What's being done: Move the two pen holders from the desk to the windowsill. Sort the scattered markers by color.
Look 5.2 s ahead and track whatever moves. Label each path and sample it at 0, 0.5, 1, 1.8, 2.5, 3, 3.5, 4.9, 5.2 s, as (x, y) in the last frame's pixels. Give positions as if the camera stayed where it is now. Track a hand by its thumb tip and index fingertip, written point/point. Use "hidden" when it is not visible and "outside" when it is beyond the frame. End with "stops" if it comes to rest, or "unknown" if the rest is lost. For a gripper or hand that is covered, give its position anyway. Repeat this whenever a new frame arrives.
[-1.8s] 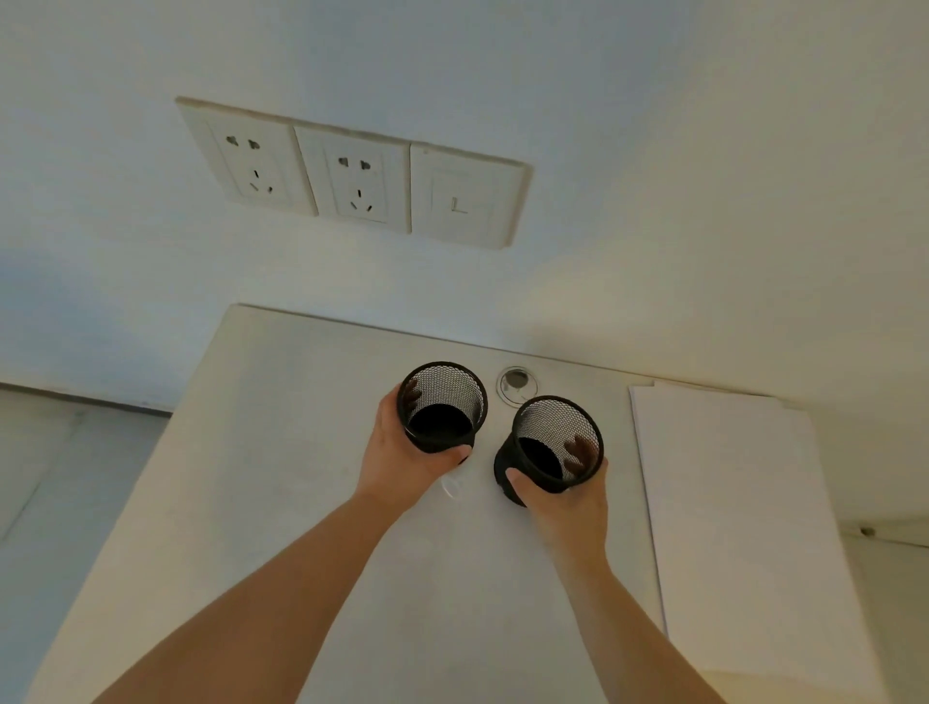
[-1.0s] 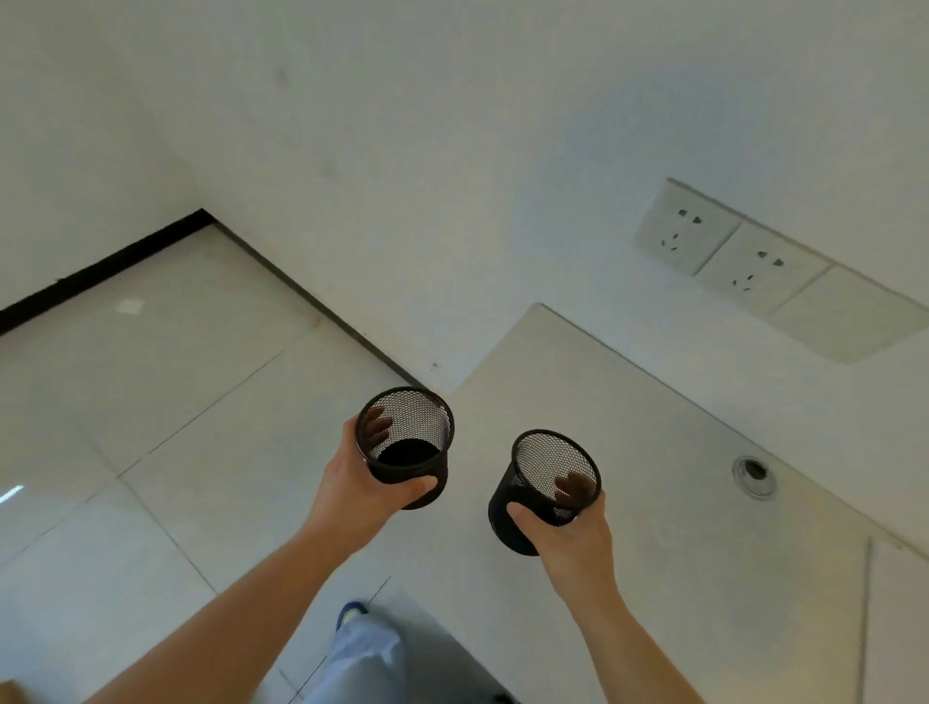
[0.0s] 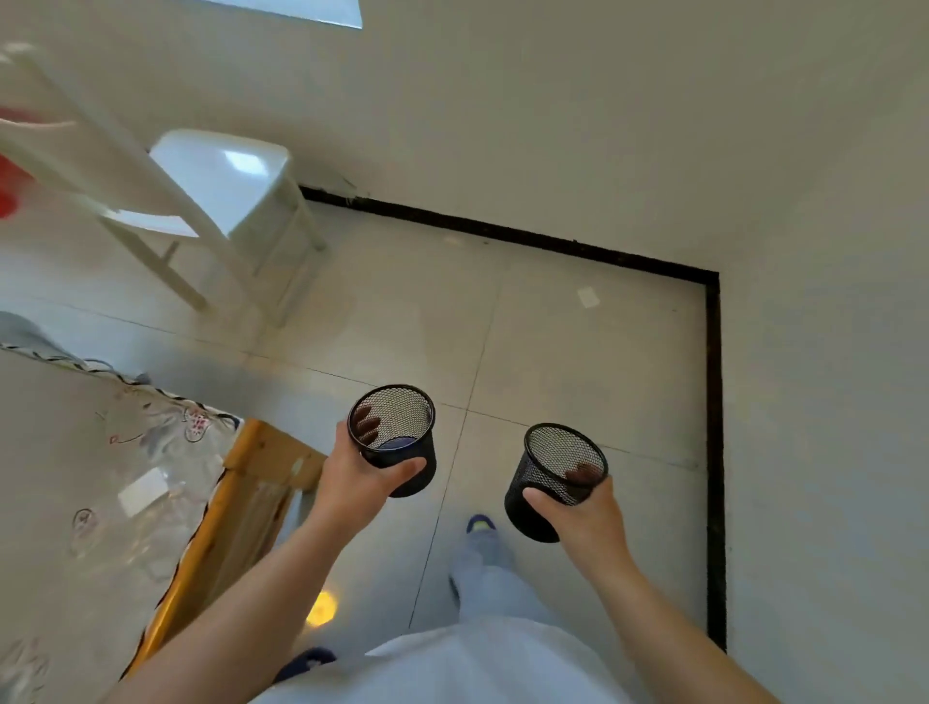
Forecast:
black mesh pen holder: (393, 435) (275, 252) (228, 122) (201, 3) outside outside outside outside outside
black mesh pen holder: (556, 479) (429, 252) (367, 135) outside outside outside outside outside outside
left hand: (422, 462)/(377, 413) (304, 268)/(256, 242) (253, 135)/(219, 116) (218, 3)/(192, 4) outside outside outside outside outside
right hand: (524, 495)/(566, 468) (404, 259)/(435, 241) (341, 130)/(370, 130) outside outside outside outside outside outside

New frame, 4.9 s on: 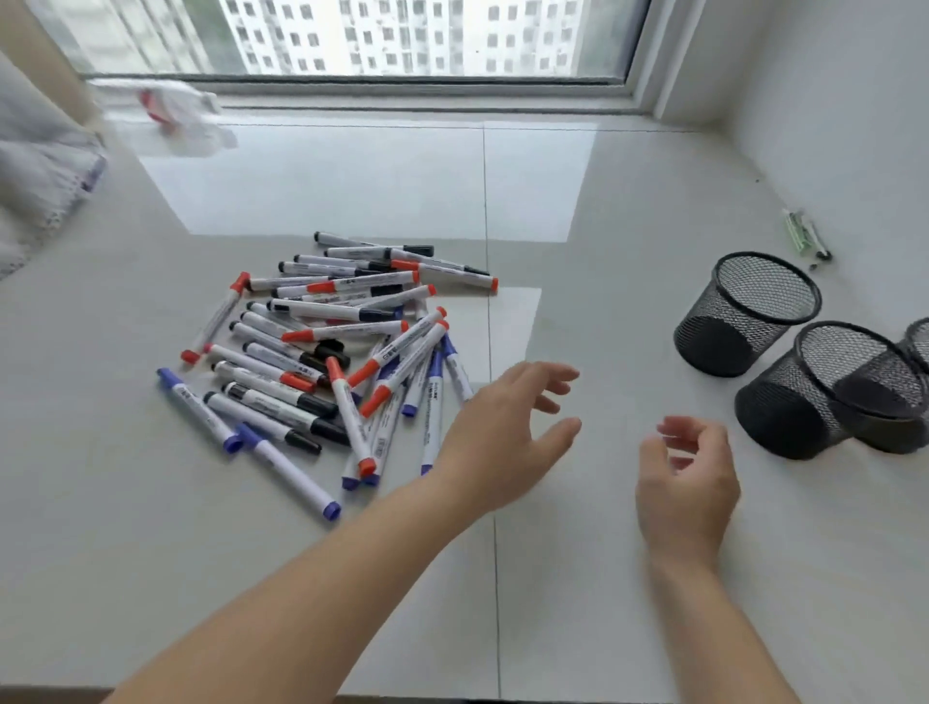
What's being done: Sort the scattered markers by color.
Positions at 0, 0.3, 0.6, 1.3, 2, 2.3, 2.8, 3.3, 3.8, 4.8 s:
bunch of black markers: (273, 406) (273, 406) (273, 406) (287, 408) (280, 369) (183, 306) (132, 288) (65, 292) (22, 461) (27, 511)
bunch of black markers: hidden hidden hidden (277, 342) (278, 310) (272, 310) (266, 329) (279, 321) (100, 480) (87, 511)
left hand: (576, 417)/(577, 370) (323, 485)/(325, 455) (169, 471)/(174, 452) (275, 412)/(289, 370) (249, 384)/(253, 362) (185, 331)/(157, 344) (156, 312)/(138, 330) (102, 306)/(88, 335) (29, 466)/(38, 488) outside
right hand: (653, 436)/(660, 421) (469, 467)/(465, 458) (296, 446)/(284, 428) (312, 359)/(305, 348) (285, 324)/(301, 295) (282, 322)/(290, 295) (247, 347)/(282, 305) (264, 327)/(285, 322) (49, 465)/(84, 449) (55, 463)/(88, 404)

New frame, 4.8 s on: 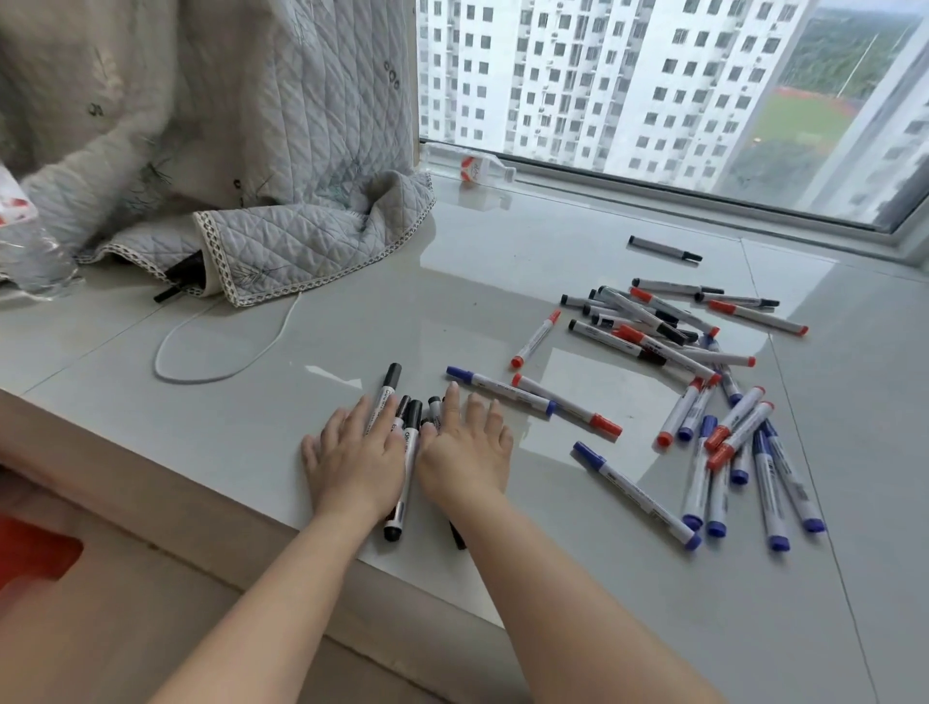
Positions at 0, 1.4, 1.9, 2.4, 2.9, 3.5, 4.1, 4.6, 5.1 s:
bunch of black markers: (443, 464) hidden hidden hidden hidden hidden hidden (440, 486) (440, 486)
bunch of black markers: hidden (608, 330) (628, 288) (649, 302) (637, 237) (615, 234) (616, 212) (515, 247) (325, 361)
bunch of black markers: (631, 312) (624, 309) (712, 256) (756, 278) (841, 272) (726, 282) (793, 231) (785, 405) (591, 423)
left hand: (392, 421)/(386, 384) (583, 333)/(574, 323) (606, 301)/(588, 289) (627, 325)/(607, 300) (613, 291)/(605, 296) (606, 277)/(592, 285) (601, 270)/(601, 267) (503, 324)/(485, 354) (337, 429)/(323, 444)
right hand: (436, 417)/(457, 379) (624, 325)/(627, 306) (703, 277)/(706, 280) (738, 297)/(736, 302) (825, 319)/(834, 314) (746, 304)/(725, 301) (765, 279)/(786, 285) (697, 433)/(722, 450) (549, 473)/(577, 483)

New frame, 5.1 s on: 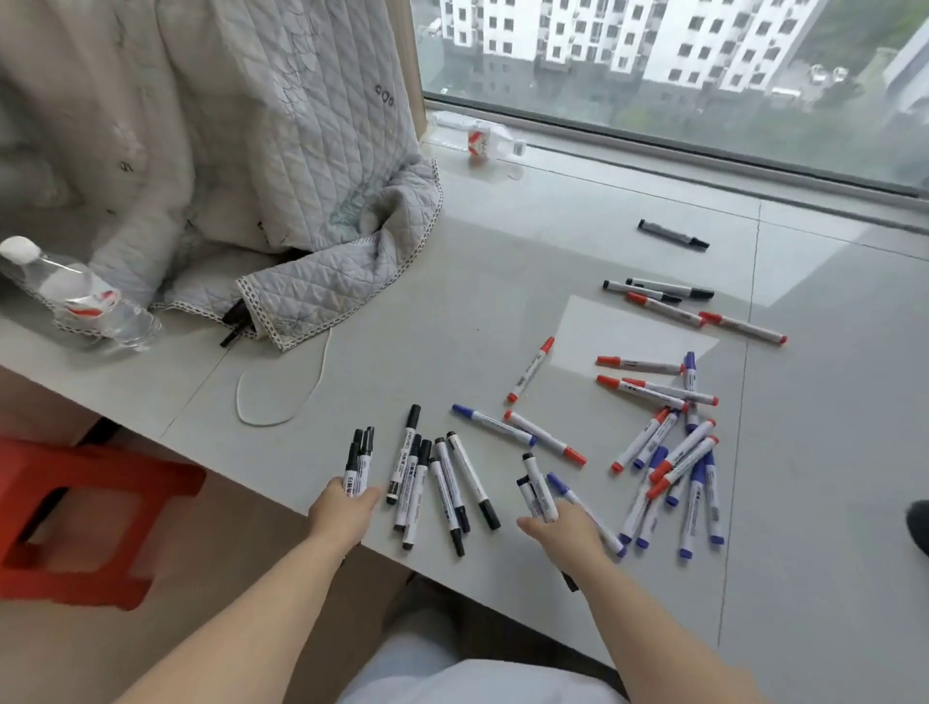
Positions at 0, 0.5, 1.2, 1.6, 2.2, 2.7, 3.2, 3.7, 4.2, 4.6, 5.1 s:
bunch of black markers: (357, 467) (382, 440) (382, 440) (379, 437) (377, 445) stops
bunch of black markers: (541, 501) (488, 471) (479, 486) (477, 481) (475, 502) stops
pair of black markers: (656, 292) (656, 292) (656, 292) (656, 292) (656, 292) (662, 288) (607, 244) (589, 236) (542, 271) (436, 326) (342, 417)
black-capped marker: (674, 235) (674, 235) (674, 235) (674, 235) (674, 235) (674, 235) (671, 233) (650, 235) (588, 310) (525, 410) (502, 491)
left hand: (372, 487)/(364, 495) (392, 466)/(370, 442) (404, 468)/(375, 422) (401, 467)/(384, 424) (524, 313)/(521, 289) (654, 277)/(649, 267) (600, 250)/(587, 246) (580, 245)/(565, 242) (547, 281)/(528, 292) (435, 336)/(425, 350) (334, 432)/(326, 438)
right hand: (518, 517)/(536, 525) (473, 488)/(495, 466) (457, 497)/(490, 466) (448, 492)/(477, 457) (616, 364)/(626, 349) (727, 298)/(727, 293) (675, 231)/(681, 225) (653, 253)/(647, 243) (586, 309)/(587, 306) (516, 405)/(515, 411) (496, 494)/(508, 483)

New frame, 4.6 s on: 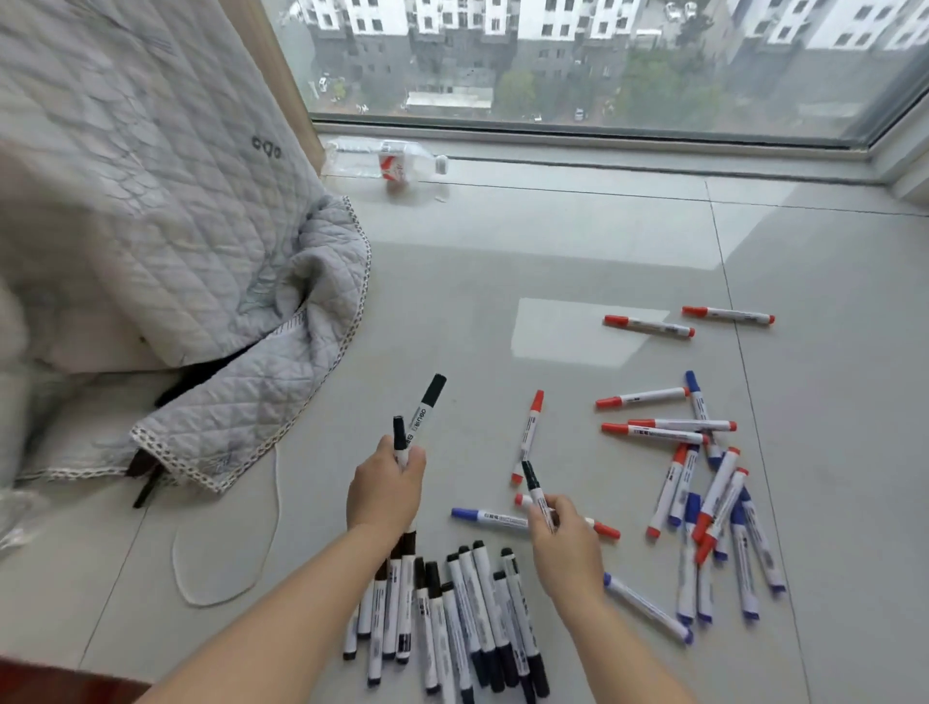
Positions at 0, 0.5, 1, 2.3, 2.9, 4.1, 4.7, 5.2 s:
pair of black markers: (411, 428) (320, 563) (339, 563) (343, 570) stops
black-capped marker: (539, 498) (533, 595) (516, 586) (530, 612) stops
bunch of blue markers: (493, 518) (493, 518) (493, 518) (498, 522) (564, 458) (696, 478) (706, 477) (700, 527)
bunch of blue markers: (647, 608) (647, 608) (647, 608) (637, 564) (758, 567) (776, 522) (796, 522) (819, 545)
left hand: (412, 443)/(404, 462) (316, 587)/(306, 595) (365, 594)/(313, 564) (520, 506)/(506, 512) (561, 485)/(559, 488) (684, 488)/(690, 482) (698, 479)/(695, 460) (727, 556)/(692, 543)
right hand: (531, 501)/(529, 506) (533, 610)/(539, 583) (466, 615)/(525, 584) (644, 579)/(649, 581) (762, 581)/(762, 579) (781, 543)/(787, 540) (783, 532)/(783, 528) (800, 550)/(811, 558)

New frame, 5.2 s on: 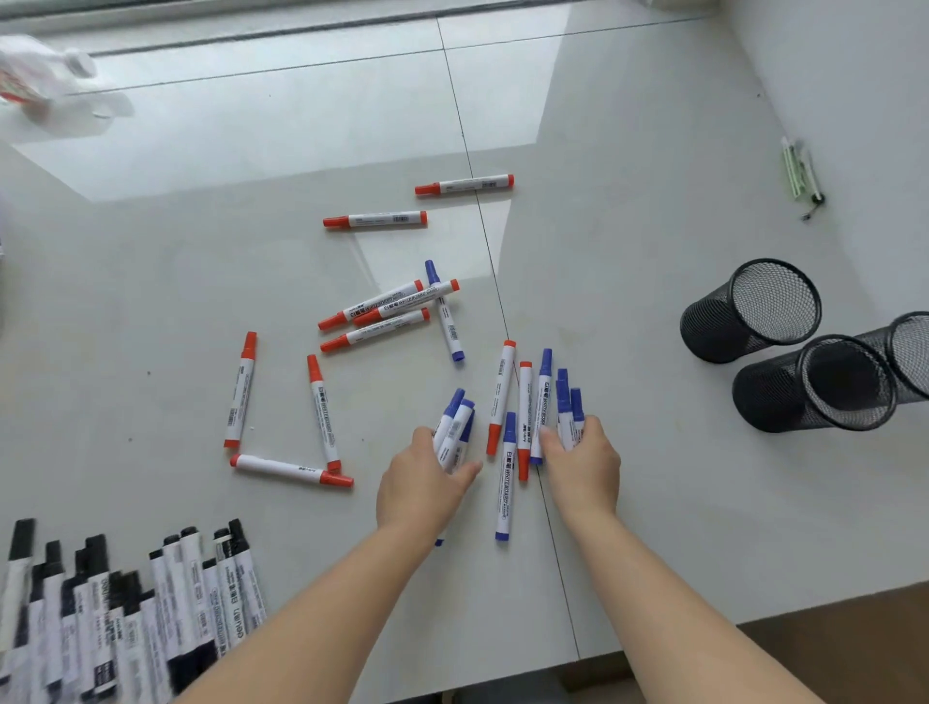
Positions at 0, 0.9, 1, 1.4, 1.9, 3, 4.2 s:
bunch of blue markers: (453, 431) (457, 333) (463, 339) (482, 340) (438, 303) (368, 531) (368, 555)
bunch of blue markers: (568, 412) (519, 451) (512, 456) (502, 455) (479, 504) (399, 529) (411, 563)
left hand: (475, 453)/(438, 452) (430, 348)/(447, 319) (437, 348)/(453, 325) (454, 342)/(461, 327) (451, 330)/(441, 323) (382, 547)/(333, 503) (297, 502)/(291, 452)
right hand: (545, 425)/(557, 429) (509, 466)/(526, 488) (504, 471)/(519, 484) (497, 484)/(512, 472) (522, 537)/(502, 515) (404, 532)/(449, 481) (415, 472)/(427, 427)

